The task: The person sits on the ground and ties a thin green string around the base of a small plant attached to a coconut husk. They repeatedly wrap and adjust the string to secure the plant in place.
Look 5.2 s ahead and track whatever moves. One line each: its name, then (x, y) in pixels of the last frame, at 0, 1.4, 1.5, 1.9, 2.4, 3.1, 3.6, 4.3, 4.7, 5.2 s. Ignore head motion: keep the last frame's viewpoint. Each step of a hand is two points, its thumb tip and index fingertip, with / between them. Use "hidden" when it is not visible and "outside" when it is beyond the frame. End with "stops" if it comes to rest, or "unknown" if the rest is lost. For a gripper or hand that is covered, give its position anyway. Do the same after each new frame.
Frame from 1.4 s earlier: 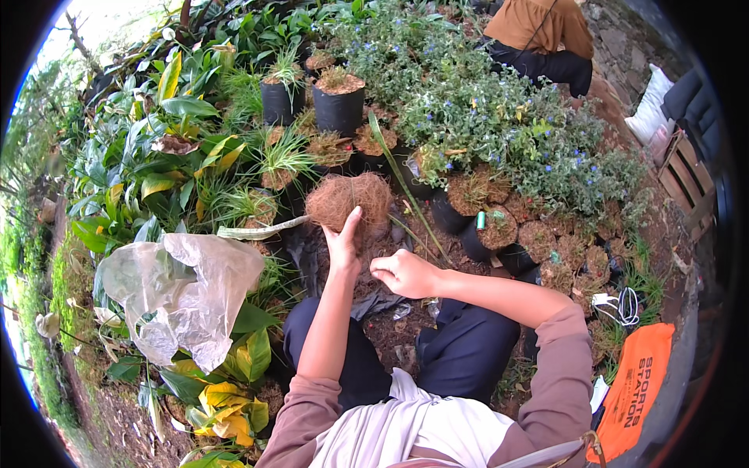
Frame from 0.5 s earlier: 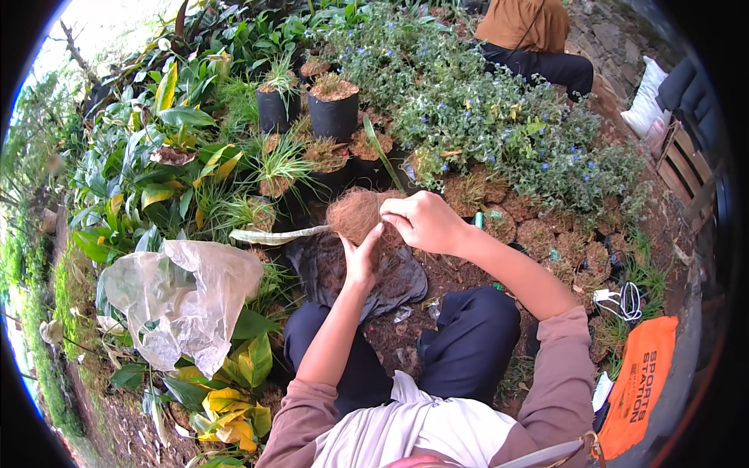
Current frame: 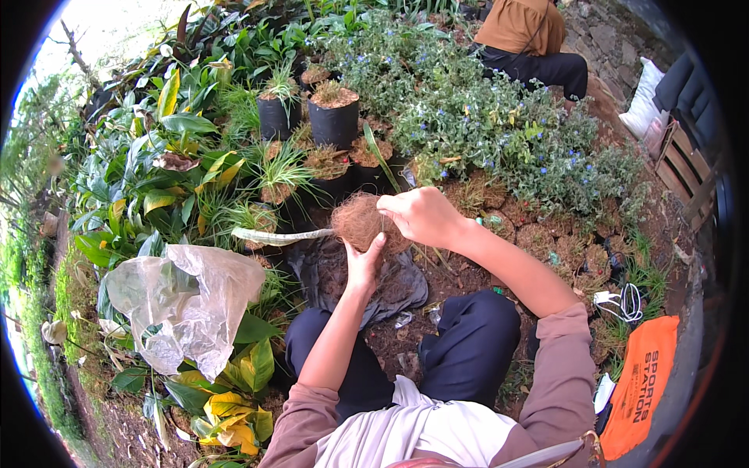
coconut husk ball with plant: (364, 221) (350, 213) (350, 213) (341, 209) (342, 211) (349, 208) (353, 208) (365, 215) (367, 212) (373, 216)
thin green string: (382, 216) (351, 209) (355, 208) (356, 237) (359, 248) (364, 239) (366, 236) (371, 202) (372, 202) (379, 198)
left hand: (384, 235)/(356, 217) (354, 225)/(339, 213) (361, 222)/(335, 208) (352, 218)/(322, 207) (356, 220)/(315, 211) (366, 230)/(330, 206) (358, 225)/(330, 207) (370, 227)/(345, 210) (380, 232)/(341, 208) (379, 243)/(360, 215)
right hand: (392, 213)/(388, 209) (380, 260)/(377, 258) (381, 264)/(380, 262) (390, 296)/(379, 290) (375, 304)/(369, 300) (378, 288)/(371, 283) (376, 287)/(371, 283) (395, 157)/(391, 155) (378, 157)/(371, 150) (395, 150)/(394, 153)

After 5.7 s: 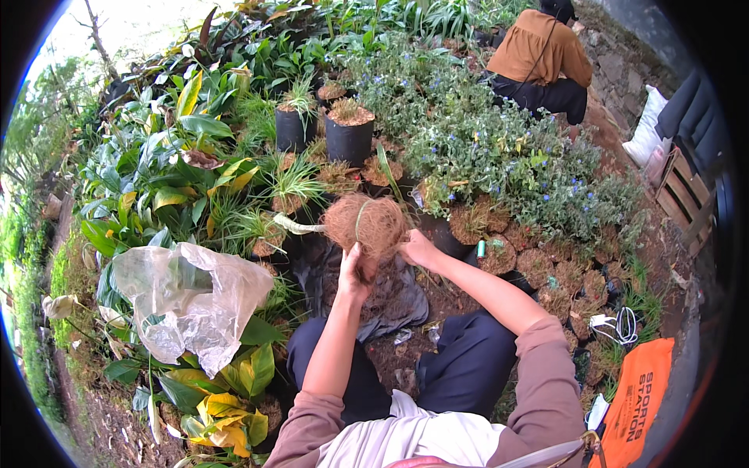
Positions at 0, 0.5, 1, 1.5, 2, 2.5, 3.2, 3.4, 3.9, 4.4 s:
coconut husk ball with plant: (364, 225) (366, 221) (372, 225) (382, 231) (396, 237) (413, 243) (412, 289) (406, 291) (415, 293) (415, 293)
thin green string: (359, 219) (367, 218) (387, 224) (404, 231) (419, 234) hidden hidden hidden hidden hidden
left hand: (354, 243)/(362, 227) (360, 237)/(357, 223) (384, 240)/(358, 224) (398, 255)/(370, 228) (407, 262)/(383, 232) (413, 270)/(397, 236) (392, 305)/(381, 274) (391, 306)/(381, 277) (430, 289)/(430, 263) (405, 281)/(405, 267)
right hand: (391, 247)/(389, 252) (404, 264)/(404, 264) (393, 276)/(395, 274) (412, 235)/(411, 228) (434, 218)/(435, 216) (417, 263)/(414, 222) (406, 305)/(417, 278) (402, 310)/(412, 284) (473, 311)/(475, 306) (486, 250)/(492, 239)

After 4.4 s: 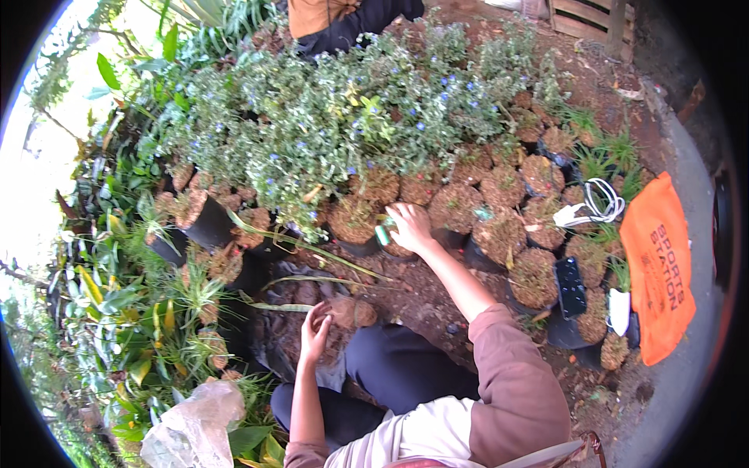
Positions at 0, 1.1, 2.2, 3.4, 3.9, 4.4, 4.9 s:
tangled green string: (391, 221) (237, 331) (233, 340) (245, 333) (247, 325) (245, 348) (239, 344)
left hand: (330, 318)/(324, 304) (239, 336)/(243, 332) (227, 346)/(228, 340) (243, 341)/(244, 334) (237, 342)/(237, 337) (234, 344)/(238, 338) (216, 349)/(226, 354)
right hand: (394, 227)/(392, 212) (250, 324)/(246, 319) (246, 322)/(245, 319) (249, 306)/(247, 304) (269, 255)/(269, 252) (251, 297)/(250, 292) (250, 304)/(246, 307)

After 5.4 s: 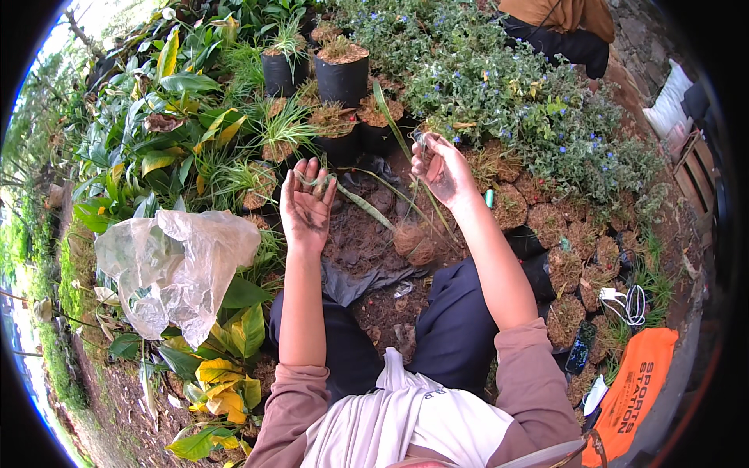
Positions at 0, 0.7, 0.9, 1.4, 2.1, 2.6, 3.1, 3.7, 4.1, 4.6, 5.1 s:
tangled green string: (328, 181) (345, 172) (352, 168) (375, 168) (389, 174) (376, 169) (368, 174) (362, 165) (376, 175) (366, 164) (368, 173)
right hand: (430, 139)/(428, 139) (425, 138)/(410, 130) (443, 122)/(434, 121) (599, 95)/(600, 97) (537, 137)/(546, 118) (386, 165)/(389, 158) (383, 168)/(378, 168) (406, 147)/(402, 148) (409, 146)/(405, 148) (405, 149)/(403, 154) (375, 185)/(376, 177)

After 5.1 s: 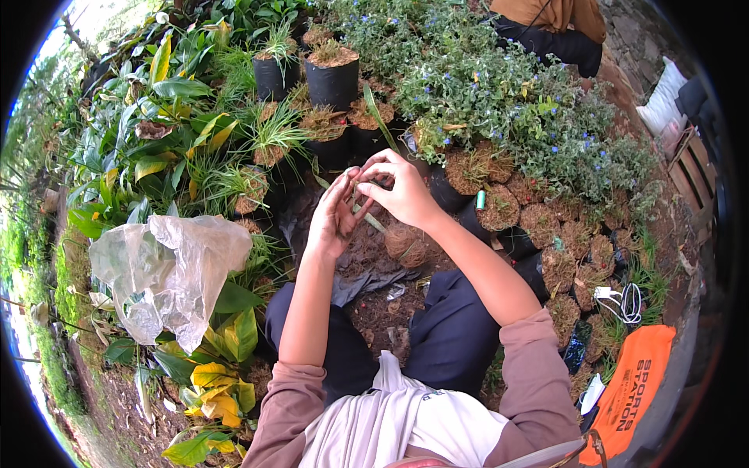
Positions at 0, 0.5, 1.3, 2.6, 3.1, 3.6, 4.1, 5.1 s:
tangled green string: (356, 177) (352, 175) (339, 175) (369, 179) (369, 172) (355, 183) (351, 174) (357, 167)
left hand: (340, 180)/(352, 169) (355, 182)/(351, 171) (343, 178)/(333, 174) (274, 178)/(292, 168) (268, 185)/(295, 155) (302, 193)/(337, 154) (263, 191)/(307, 155) (282, 176)/(255, 170)
right hand: (363, 189)/(363, 180) (372, 184)/(374, 178) (384, 167)/(385, 164) (446, 134)/(451, 136) (429, 134)/(435, 129) (365, 179)/(363, 179) (387, 158)/(385, 159) (463, 124)/(458, 125)

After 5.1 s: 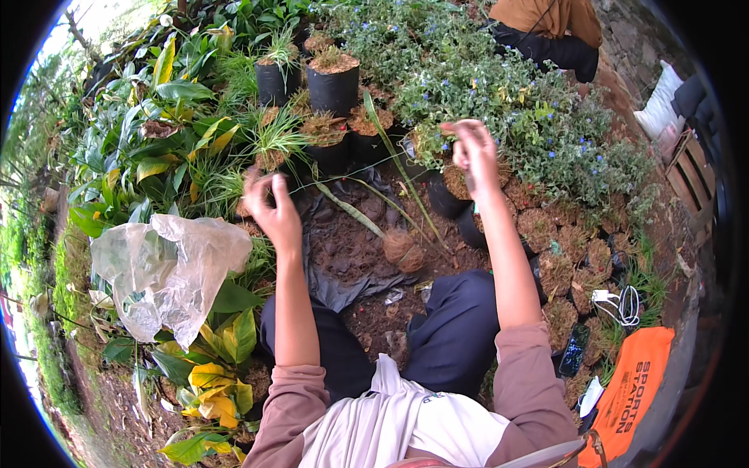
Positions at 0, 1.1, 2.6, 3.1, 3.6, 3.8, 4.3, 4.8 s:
coconut husk ball with plant: (404, 250) (404, 250) (397, 253) (402, 246) (383, 225) (351, 204) (336, 200) (326, 206)
tangled green string: (357, 171) (443, 196) (482, 257) (486, 264) (481, 244) (447, 234) (378, 276) (333, 228)
left hand: (283, 179)/(257, 172) (351, 195)/(345, 198) (410, 250)/(379, 260) (418, 254)/(388, 255) (392, 227)/(384, 224) (341, 204)/(349, 202) (341, 207)/(333, 191) (329, 220)/(324, 197)
right hand: (460, 129)/(455, 130) (536, 204)/(536, 202) (491, 255)/(488, 259) (494, 265)/(490, 268) (485, 241)/(482, 247) (452, 234)/(450, 237) (392, 282)/(391, 280) (339, 234)/(344, 229)

